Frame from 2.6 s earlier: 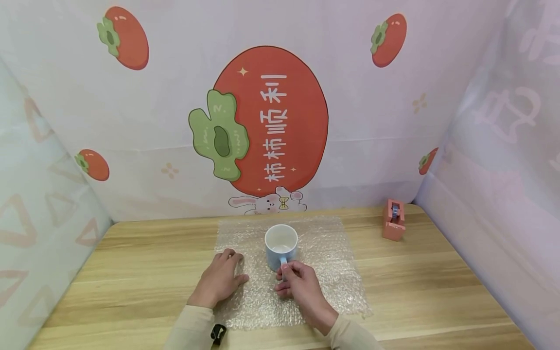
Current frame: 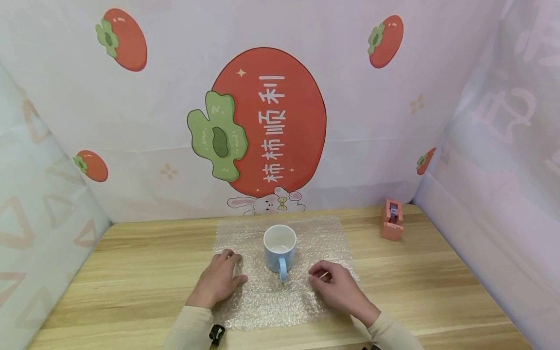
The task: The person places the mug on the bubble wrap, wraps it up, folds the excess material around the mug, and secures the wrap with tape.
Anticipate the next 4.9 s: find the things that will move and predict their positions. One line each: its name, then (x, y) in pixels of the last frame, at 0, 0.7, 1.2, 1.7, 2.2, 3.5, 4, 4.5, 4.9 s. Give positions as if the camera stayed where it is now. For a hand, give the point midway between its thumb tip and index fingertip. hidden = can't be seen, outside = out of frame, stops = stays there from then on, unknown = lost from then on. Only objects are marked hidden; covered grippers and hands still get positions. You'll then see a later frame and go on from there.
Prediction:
right hand: (304, 279) (322, 288) (337, 298) (341, 308) (339, 305) (336, 286) (334, 278) (334, 276) (336, 280)

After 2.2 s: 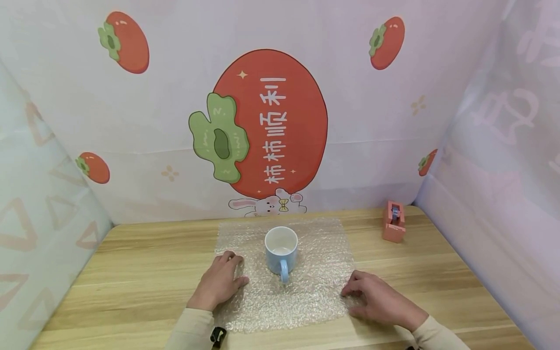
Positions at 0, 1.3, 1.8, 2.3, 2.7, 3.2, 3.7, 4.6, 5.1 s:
clear bubble wrap sheet: (287, 274) (286, 274) (286, 273) (286, 273) (286, 273) (286, 272) (283, 271) (278, 270) (275, 269)
right hand: (341, 307) (338, 288) (336, 280) (336, 277) (338, 281) (338, 273) (337, 259) (310, 240) (292, 233)

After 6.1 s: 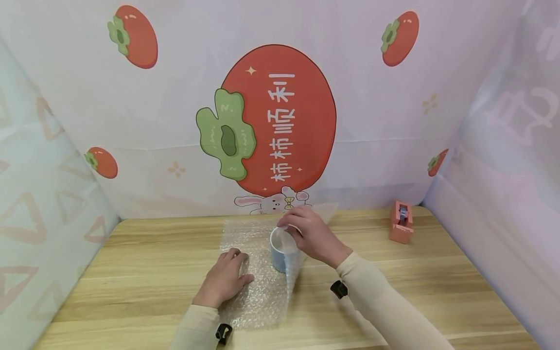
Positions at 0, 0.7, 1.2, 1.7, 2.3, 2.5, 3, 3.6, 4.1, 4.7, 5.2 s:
right hand: (278, 229) (272, 231) (269, 232) (267, 229) (266, 230) (266, 231) (266, 231) (265, 230) (264, 229) (266, 234) (268, 237)

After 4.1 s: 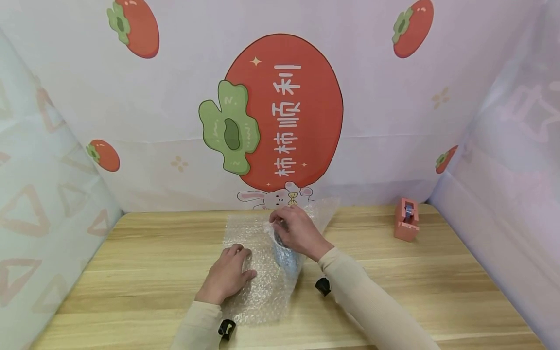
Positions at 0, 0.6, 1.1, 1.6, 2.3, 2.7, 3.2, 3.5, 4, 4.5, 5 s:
right hand: (267, 226) (269, 230) (271, 234) (276, 238) (279, 244) stops

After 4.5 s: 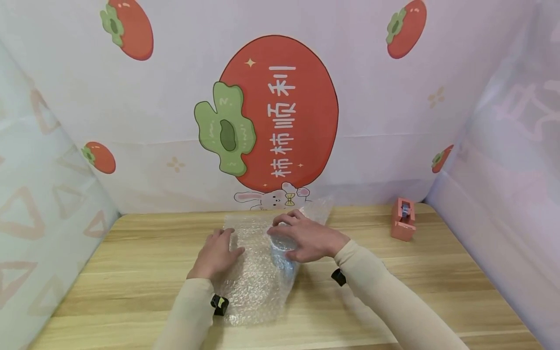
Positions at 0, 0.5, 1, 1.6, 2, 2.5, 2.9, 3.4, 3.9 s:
left hand: (233, 240) (224, 229) (222, 228) (224, 228) (230, 230) (233, 227) (240, 226) (247, 226) (252, 227)

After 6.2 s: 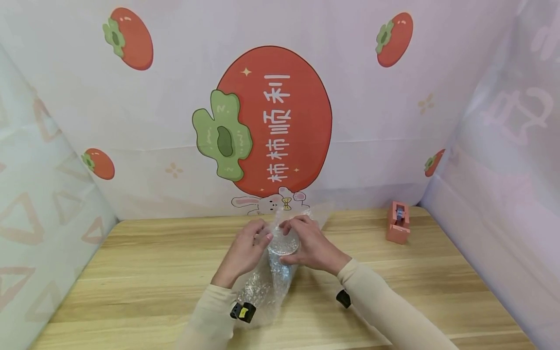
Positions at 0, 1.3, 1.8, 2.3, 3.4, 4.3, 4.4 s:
left hand: (268, 235) (273, 243) (278, 245) (282, 246) (285, 252) (288, 243) (288, 240)
right hand: (278, 250) (284, 240) (287, 240) (297, 235) (300, 236) (295, 234) (295, 236)

